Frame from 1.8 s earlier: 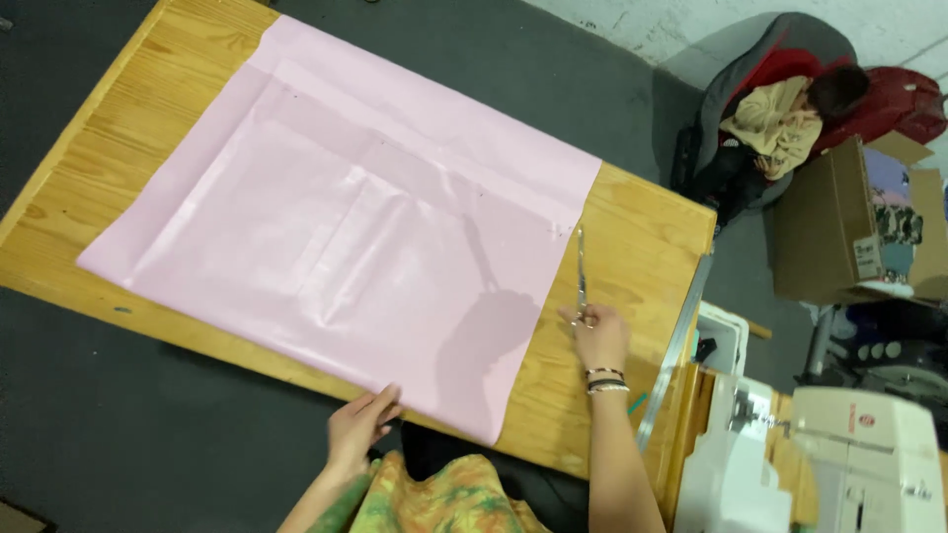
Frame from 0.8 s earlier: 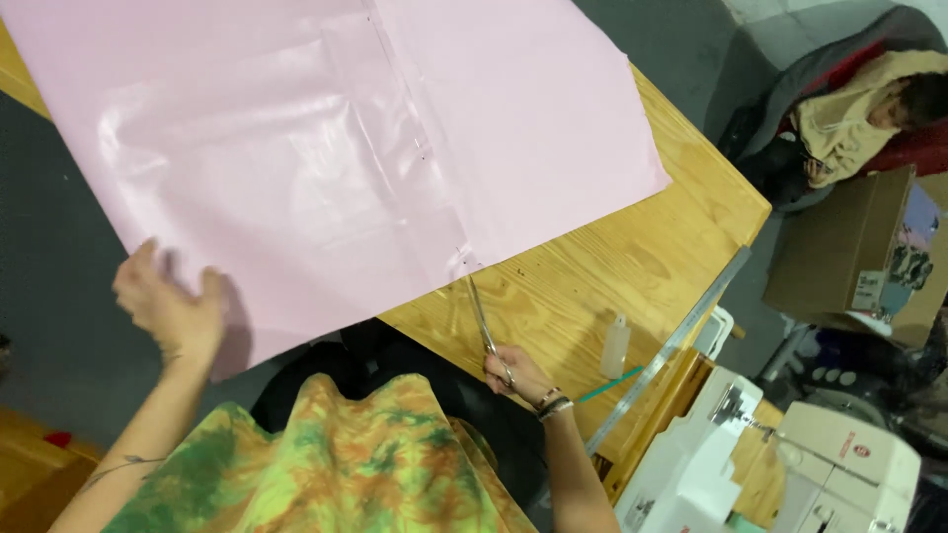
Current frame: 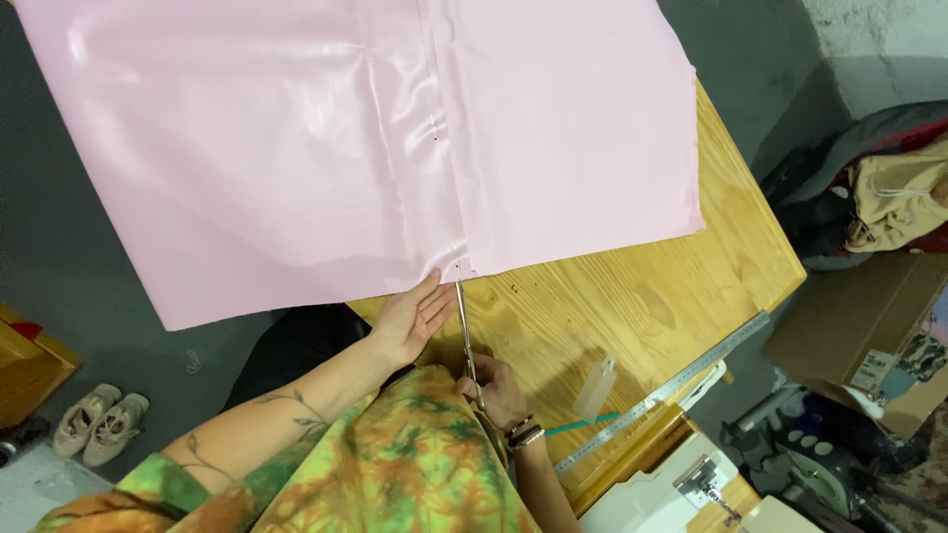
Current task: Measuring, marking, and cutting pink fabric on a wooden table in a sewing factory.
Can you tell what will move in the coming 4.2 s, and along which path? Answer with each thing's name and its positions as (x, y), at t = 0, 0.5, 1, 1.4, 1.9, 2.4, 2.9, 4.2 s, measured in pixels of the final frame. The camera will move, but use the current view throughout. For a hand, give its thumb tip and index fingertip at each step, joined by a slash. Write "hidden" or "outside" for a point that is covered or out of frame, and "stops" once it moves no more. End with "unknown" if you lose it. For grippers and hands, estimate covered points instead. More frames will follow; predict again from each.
large pink fabric sheet: (370, 148) (371, 154) (372, 155) (372, 155) (375, 155) (380, 153) (386, 148) (389, 141)
metal scissors: (468, 343) (472, 316) (471, 316) (471, 315) (471, 312) (469, 309) (467, 288) (463, 257)
right hand: (449, 378)/(464, 388) (447, 348)/(465, 365) (450, 347)/(465, 363) (448, 346)/(466, 364) (449, 346)/(468, 362) (446, 337)/(468, 358) (444, 317)/(467, 332) (443, 286)/(469, 309)

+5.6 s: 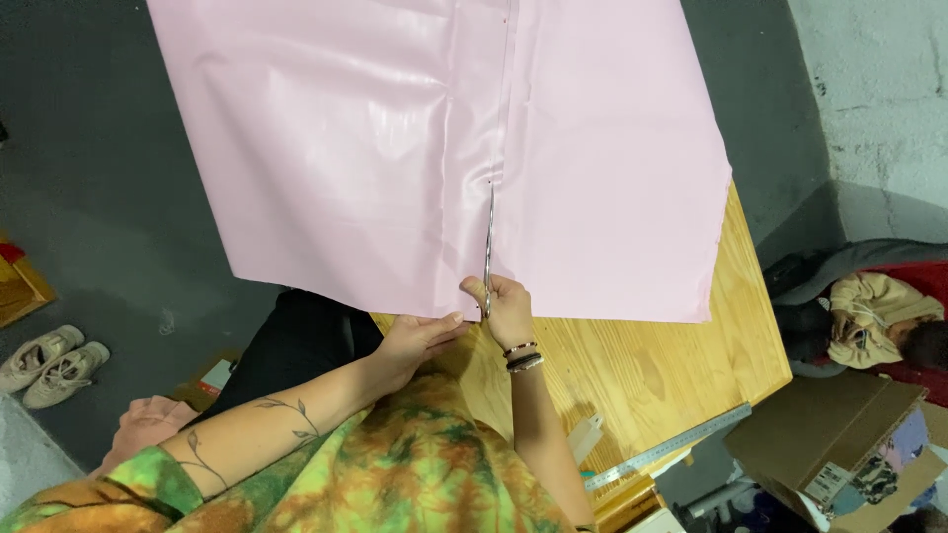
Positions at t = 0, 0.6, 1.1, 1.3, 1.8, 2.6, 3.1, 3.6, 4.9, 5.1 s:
large pink fabric sheet: (444, 160) (447, 161) (443, 151) (442, 150) (417, 135) stops
metal scissors: (489, 255) (488, 233) (491, 212) (491, 206) (492, 194) (491, 191) (495, 174) (499, 156) (501, 117) (504, 95)
left hand: (465, 314)/(463, 323) (464, 314)/(463, 323) (464, 314)/(465, 323) (464, 313)/(464, 324) (474, 81)/(479, 68) (495, 51)/outside (492, 47)/outside (490, 40)/outside (486, 38)/outside (488, 34)/outside
right hand: (457, 272)/(475, 302) (457, 249)/(474, 283) (464, 231)/(480, 263) (464, 224)/(481, 257) (467, 213)/(487, 251) (466, 213)/(490, 238) (469, 199)/(498, 223) (474, 179)/(494, 207) (472, 138)/(485, 174) (476, 117)/(488, 159)

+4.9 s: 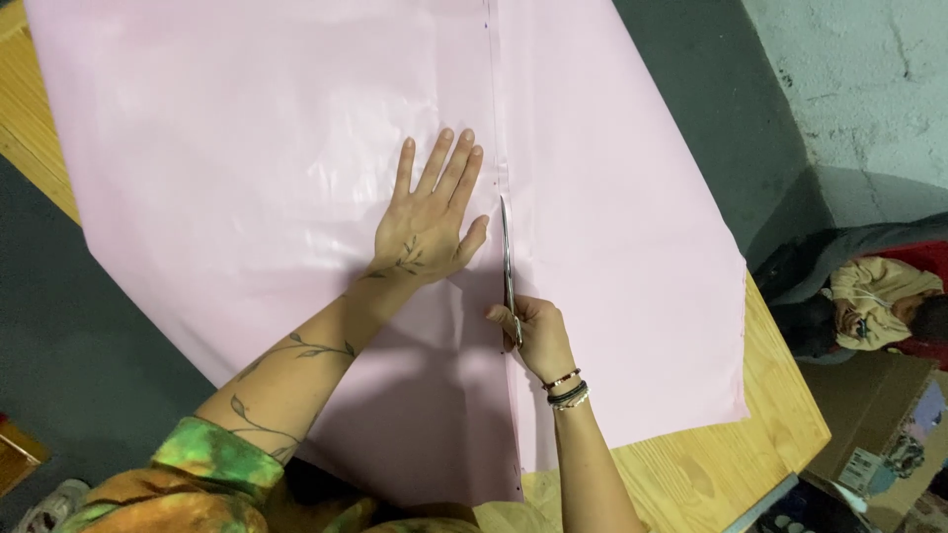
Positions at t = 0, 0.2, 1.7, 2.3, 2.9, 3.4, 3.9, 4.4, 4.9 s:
metal scissors: (508, 274) (507, 253) (498, 218) (497, 201) (498, 162) (498, 148) (496, 128) (495, 106) (491, 80)
left hand: (484, 218)/(480, 150) (486, 216)/(481, 150) (471, 111)/(480, 50) (463, 89)/(477, 18) (462, 88)/(472, 14) (462, 83)/(470, 9) stops
right hand: (482, 304)/(502, 336) (483, 286)/(502, 320) (474, 250)/(498, 284) (475, 226)/(496, 255) (472, 189)/(495, 228) (473, 173)/(498, 216) (468, 160)/(493, 200) (465, 140)/(490, 181) (457, 110)/(484, 161)

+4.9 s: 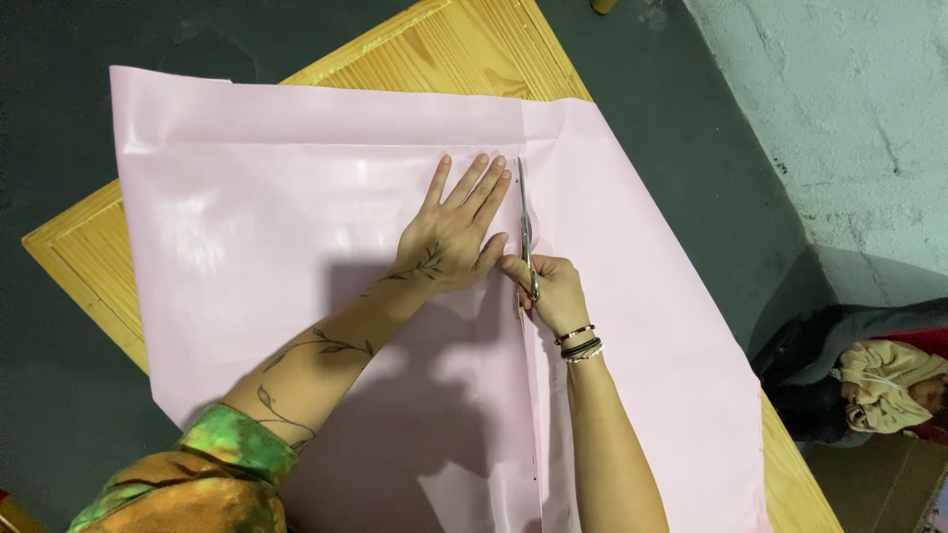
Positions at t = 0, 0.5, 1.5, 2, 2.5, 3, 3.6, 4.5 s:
metal scissors: (526, 232) (525, 214) (521, 158) (522, 163) (519, 154) (627, 209) (540, 299) outside
left hand: (502, 237)/(510, 176) (509, 239)/(502, 171) (507, 243)/(503, 172) (507, 242)/(504, 171) (506, 244)/(500, 178) (504, 245)/(503, 174) (491, 363)/(495, 294) outside/(630, 520)
right hand: (495, 259)/(518, 300) (498, 237)/(516, 280) (503, 174)/(513, 226) (489, 186)/(512, 229) (491, 167)/(512, 212) (550, 220)/(560, 243) (505, 338)/(520, 334) outside

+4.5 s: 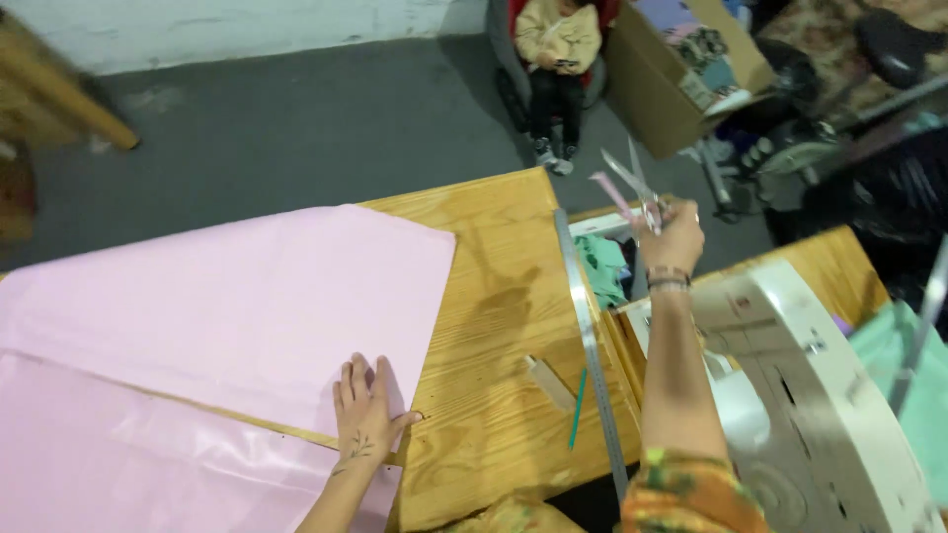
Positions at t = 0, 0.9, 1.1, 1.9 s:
metal scissors: (640, 188) (512, 285) (512, 286) (504, 293)
smaller pink fabric piece: (252, 318) (291, 438) (295, 472) (320, 363)
left hand: (422, 414)/(378, 359) outside outside (158, 448)/(117, 462)
right hand: (633, 221)/(662, 220) (517, 312)/(534, 323) (516, 313)/(528, 309) (405, 334)/(414, 313)

